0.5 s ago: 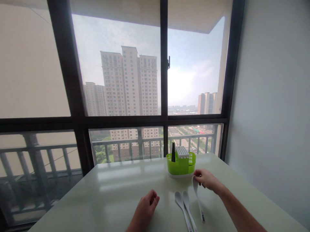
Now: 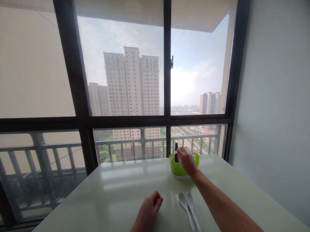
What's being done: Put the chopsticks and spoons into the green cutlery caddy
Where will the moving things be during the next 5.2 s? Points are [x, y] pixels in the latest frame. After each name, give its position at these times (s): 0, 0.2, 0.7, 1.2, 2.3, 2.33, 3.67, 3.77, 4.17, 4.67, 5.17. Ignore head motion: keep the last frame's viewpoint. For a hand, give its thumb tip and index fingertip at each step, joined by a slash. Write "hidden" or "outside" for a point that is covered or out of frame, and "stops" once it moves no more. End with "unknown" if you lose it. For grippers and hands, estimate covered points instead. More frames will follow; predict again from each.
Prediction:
white spoon: [192, 209] [192, 209] [192, 209] [195, 200] [178, 160] [178, 160] hidden hidden hidden hidden hidden
white spoon: [186, 209] [186, 209] [186, 209] [186, 209] [186, 209] [186, 209] [173, 158] hidden hidden hidden hidden
right hand: [180, 154]/[178, 154] [178, 158]/[174, 159] [187, 179]/[183, 176] [196, 182]/[193, 183] [184, 162]/[181, 160] [186, 162]/[183, 162] [171, 160]/[171, 154] unknown

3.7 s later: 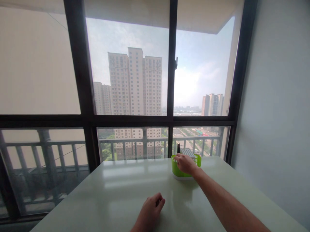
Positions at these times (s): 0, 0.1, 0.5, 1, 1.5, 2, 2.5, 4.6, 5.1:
green cutlery caddy: [186, 166] [186, 166] [186, 166] [186, 166] [186, 166] [189, 164] [215, 161] [220, 161] [220, 161]
left hand: [163, 199]/[160, 207] [163, 199]/[160, 207] [163, 198]/[159, 205] [163, 198]/[156, 206] [163, 198]/[156, 205] [163, 198]/[156, 206] [163, 199]/[156, 206] [186, 221]/[185, 199] [186, 220]/[186, 199]

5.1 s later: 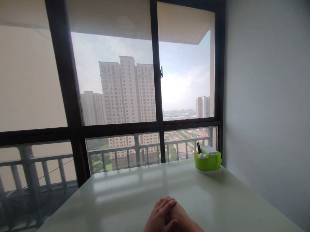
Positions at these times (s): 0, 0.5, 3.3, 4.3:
green cutlery caddy: [208, 161] [208, 161] [197, 169] [162, 191]
left hand: [178, 225]/[177, 203] [178, 224]/[177, 203] [166, 206]/[166, 195] [151, 191]/[148, 184]
right hand: [161, 218]/[156, 208] [161, 218]/[156, 207] [195, 161]/[195, 157] [180, 183]/[180, 173]

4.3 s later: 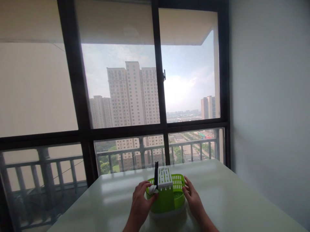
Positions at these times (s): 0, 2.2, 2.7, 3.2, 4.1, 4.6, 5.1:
bunch of black chopsticks: [156, 175] [156, 175] [156, 175] [159, 180] [109, 191] outside [91, 217]
bunch of white spoons: [153, 189] [82, 213] [80, 216] [76, 221] stops
left hand: [156, 194]/[152, 187] [90, 206]/[81, 206] [101, 193]/[94, 192] [162, 178]/[162, 174] [114, 185]/[113, 187] [103, 209]/[104, 201] [158, 208]/[158, 192]

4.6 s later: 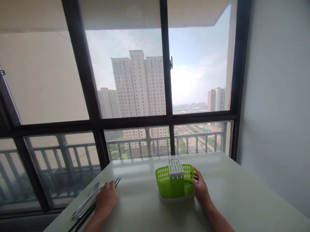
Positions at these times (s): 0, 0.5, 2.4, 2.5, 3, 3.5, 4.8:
green cutlery caddy: [175, 182] [174, 180] [119, 162] stops
bunch of black chopsticks: [95, 205] [108, 193] stops
left hand: [116, 188]/[116, 182] [164, 191]/[164, 178] [126, 168]/[120, 163] [126, 169]/[120, 163] [167, 198]/[165, 188] [167, 198]/[166, 187] unknown
right hand: [192, 179]/[193, 168] [190, 178]/[190, 171] [185, 187]/[181, 177] [184, 187]/[181, 177] [183, 179]/[188, 190] [192, 184]/[187, 182] [188, 177]/[190, 185]

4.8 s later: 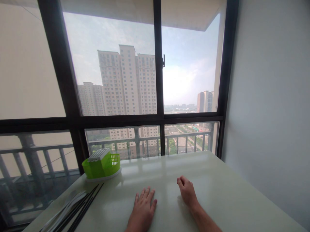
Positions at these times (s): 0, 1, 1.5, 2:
bunch of black chopsticks: [83, 206] [90, 213] [92, 215] [128, 202]

